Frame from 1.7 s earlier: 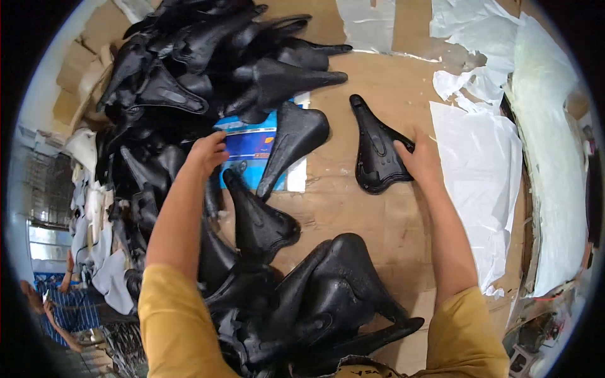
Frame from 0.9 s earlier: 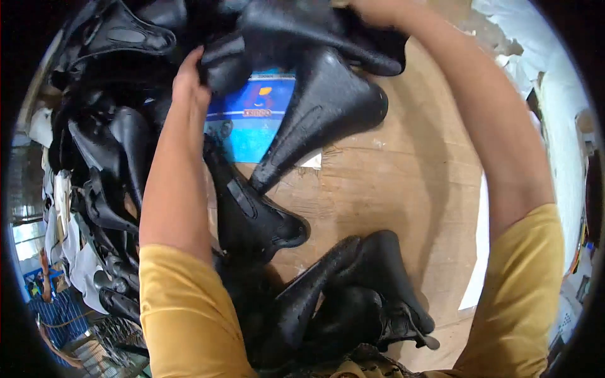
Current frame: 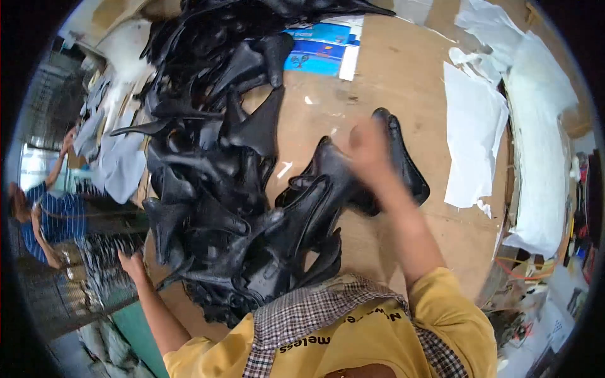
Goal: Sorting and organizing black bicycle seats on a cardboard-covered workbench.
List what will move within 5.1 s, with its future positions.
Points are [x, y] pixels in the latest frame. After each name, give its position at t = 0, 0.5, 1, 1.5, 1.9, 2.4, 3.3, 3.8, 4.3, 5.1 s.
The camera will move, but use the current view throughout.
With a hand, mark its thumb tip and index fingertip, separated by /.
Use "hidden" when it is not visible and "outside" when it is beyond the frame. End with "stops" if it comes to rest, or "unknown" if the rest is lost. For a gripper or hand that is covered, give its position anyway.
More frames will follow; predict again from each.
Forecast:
bunch of black bicycle seats: [317, 213] [289, 210] [236, 241] [228, 278] hidden hidden hidden hidden hidden hidden
bunch of black bicycle seats: [208, 151] [208, 151] [208, 151] [208, 151] [220, 150] [224, 200] [241, 257] hidden hidden hidden
bunch of black bicycle seats: hidden hidden hidden [222, 81] [222, 81] [222, 81] [222, 81] [242, 78] [270, 100] [235, 266]
left hand: [142, 241]/[132, 236] [310, 243]/[290, 205] [233, 277]/[214, 259] [157, 238]/[152, 239] [162, 138]/[164, 142] [172, 184]/[174, 188] [161, 135]/[157, 144] [190, 95]/[195, 101] [242, 96]/[241, 95] [232, 281]/[228, 280]
right hand: [342, 148]/[350, 134] [341, 182]/[345, 159] [257, 241]/[246, 210] [295, 142]/[294, 138] [278, 99]/[285, 92] [231, 167]/[231, 146] [348, 69]/[349, 76] [286, 51]/[300, 45] [285, 101]/[283, 94] [326, 159]/[335, 153]

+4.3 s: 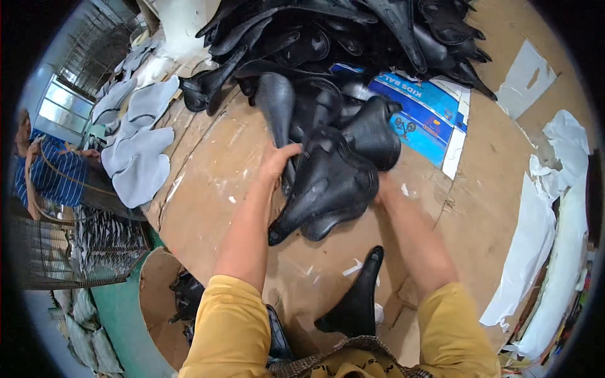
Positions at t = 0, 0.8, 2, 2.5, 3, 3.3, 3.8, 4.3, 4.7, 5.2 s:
round cardboard bin: [180, 307] [180, 307] [219, 342] [207, 352] [204, 332] [225, 323] [247, 327] stops
bunch of black bicycle seats: [326, 161] [238, 331] hidden hidden hidden hidden hidden hidden hidden hidden
bunch of black bicycle seats: hidden hidden hidden hidden hidden hidden [259, 54] [259, 54] [259, 54] [277, 63]
left hand: [294, 149]/[289, 141] [234, 348]/[227, 341] outside outside outside [134, 349]/[135, 348] [108, 254]/[112, 247] [114, 187]/[125, 177] [182, 47]/[193, 46] [241, 26]/[248, 32]
right hand: [347, 171]/[343, 157] [382, 263]/[391, 254] outside/[325, 373] outside/[225, 376] [168, 340]/[172, 333] [177, 329]/[180, 333] [182, 328]/[183, 327] [186, 334]/[187, 331] [227, 273]/[238, 268] [338, 98]/[335, 102]

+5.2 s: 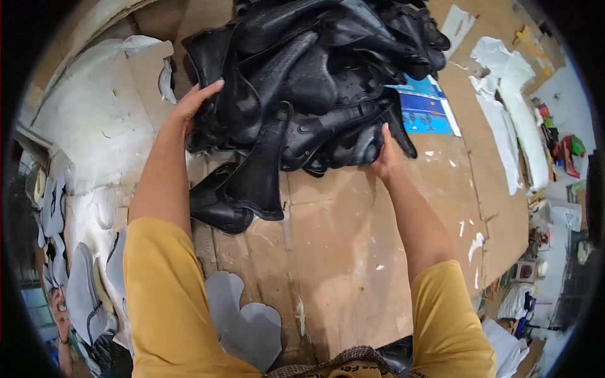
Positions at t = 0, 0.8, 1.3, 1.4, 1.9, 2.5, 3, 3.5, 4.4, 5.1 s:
round cardboard bin: [388, 340] [388, 340] [388, 340] [388, 340] [393, 341] [381, 346] [397, 359] outside outside hidden
bunch of black bicycle seats: [288, 113] [389, 216] [402, 351] [393, 356] [389, 353] hidden hidden hidden hidden hidden
bunch of black bicycle seats: hidden hidden hidden hidden hidden hidden hidden hidden [394, 64] [374, 48]
left hand: [222, 80]/[209, 89] [381, 244]/[365, 213] outside/[395, 355] outside/[390, 359] [309, 356]/[297, 351] [321, 366]/[319, 358] outside outside [267, 296]/[261, 279] [275, 16]/[285, 35]
right hand: [386, 124]/[368, 127] [407, 275]/[413, 262] outside/[412, 377] outside outside outside outside outside/[409, 376] [436, 351]/[442, 341] [431, 78]/[419, 80]

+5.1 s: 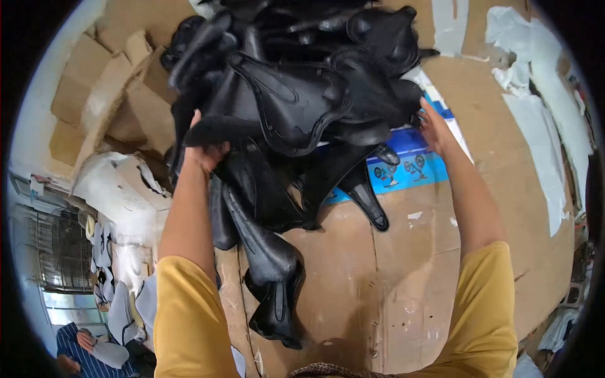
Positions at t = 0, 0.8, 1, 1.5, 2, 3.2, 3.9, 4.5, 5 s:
bunch of black bicycle seats: [302, 104] [329, 185] [359, 281] [354, 292] hidden hidden hidden hidden hidden
bunch of black bicycle seats: hidden hidden [269, 127] [269, 127] [300, 125] hidden hidden hidden hidden
bunch of black bicycle seats: hidden hidden hidden hidden hidden [257, 120] [289, 130] [308, 201] outside
left hand: [195, 112]/[218, 119] [375, 236]/[367, 205] [372, 321]/[382, 299] [251, 93]/[235, 75] [243, 79]/[240, 94] [311, 194]/[308, 167] [253, 120]/[244, 104] [286, 193]/[289, 184] outside
right hand: [420, 103]/[413, 106] [380, 206]/[375, 200] [407, 280]/[407, 265] [387, 108]/[391, 112] [355, 97]/[356, 100] [518, 278]/[526, 259] [348, 122]/[353, 117] [315, 188]/[332, 149] outside

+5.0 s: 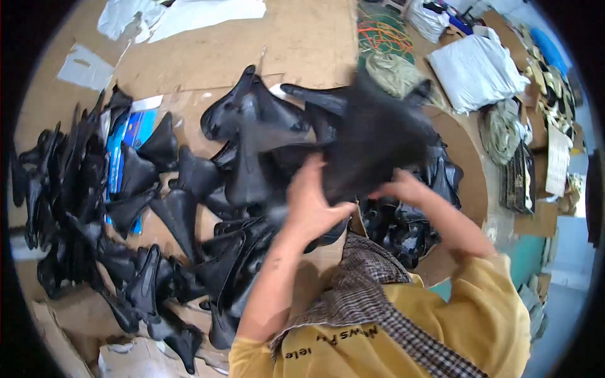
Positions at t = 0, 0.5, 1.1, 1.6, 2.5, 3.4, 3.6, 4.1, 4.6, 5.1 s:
bunch of black bicycle seats: [364, 142] [393, 198] hidden hidden hidden hidden hidden hidden hidden hidden
bunch of black bicycle seats: [260, 142] [260, 142] [307, 166] [312, 197] hidden hidden hidden hidden hidden hidden
bunch of black bicycle seats: hidden hidden hidden [162, 227] [160, 257] [172, 265] [190, 240] [416, 191] [416, 187] hidden
small stack of black bicycle seats: hidden hidden hidden hidden [300, 253] [300, 253] [300, 253] [300, 253] [302, 247] [332, 255]
left hand: [343, 205]/[317, 161] [220, 128]/[201, 127] [252, 148]/[245, 149] [311, 163]/[305, 157] [198, 353]/[199, 350] [187, 298]/[176, 297] [216, 264]/[204, 256] [385, 222]/[371, 191] [273, 290]/[264, 289] [329, 283]/[327, 278]
right hand: [377, 196]/[371, 180] [328, 69]/[325, 51] [306, 132]/[307, 119] [420, 175]/[419, 166] [159, 117]/[168, 107] [185, 194]/[172, 198] [239, 191]/[226, 184] [463, 199]/[459, 192] [312, 223]/[304, 198] [367, 250]/[354, 238]

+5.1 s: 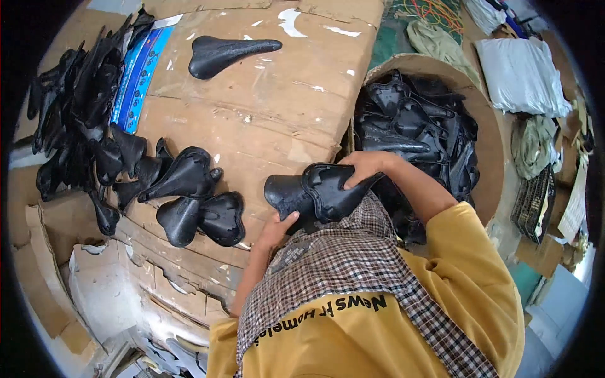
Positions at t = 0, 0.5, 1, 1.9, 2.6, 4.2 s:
small stack of black bicycle seats: [317, 194] [390, 202] hidden hidden hidden hidden
bunch of black bicycle seats: hidden hidden [65, 103] [108, 74] [111, 87] [414, 166]
left hand: [296, 212]/[297, 208] [379, 226]/[385, 202] [214, 187]/[210, 175] [85, 89]/[89, 93] [90, 102]/[91, 104] [296, 132]/[293, 113]
right hand: [346, 186]/[337, 172] [414, 232]/[416, 205] [418, 130]/[418, 117] [149, 26]/[153, 24] [120, 53]/[124, 38] [468, 220]/[467, 221]

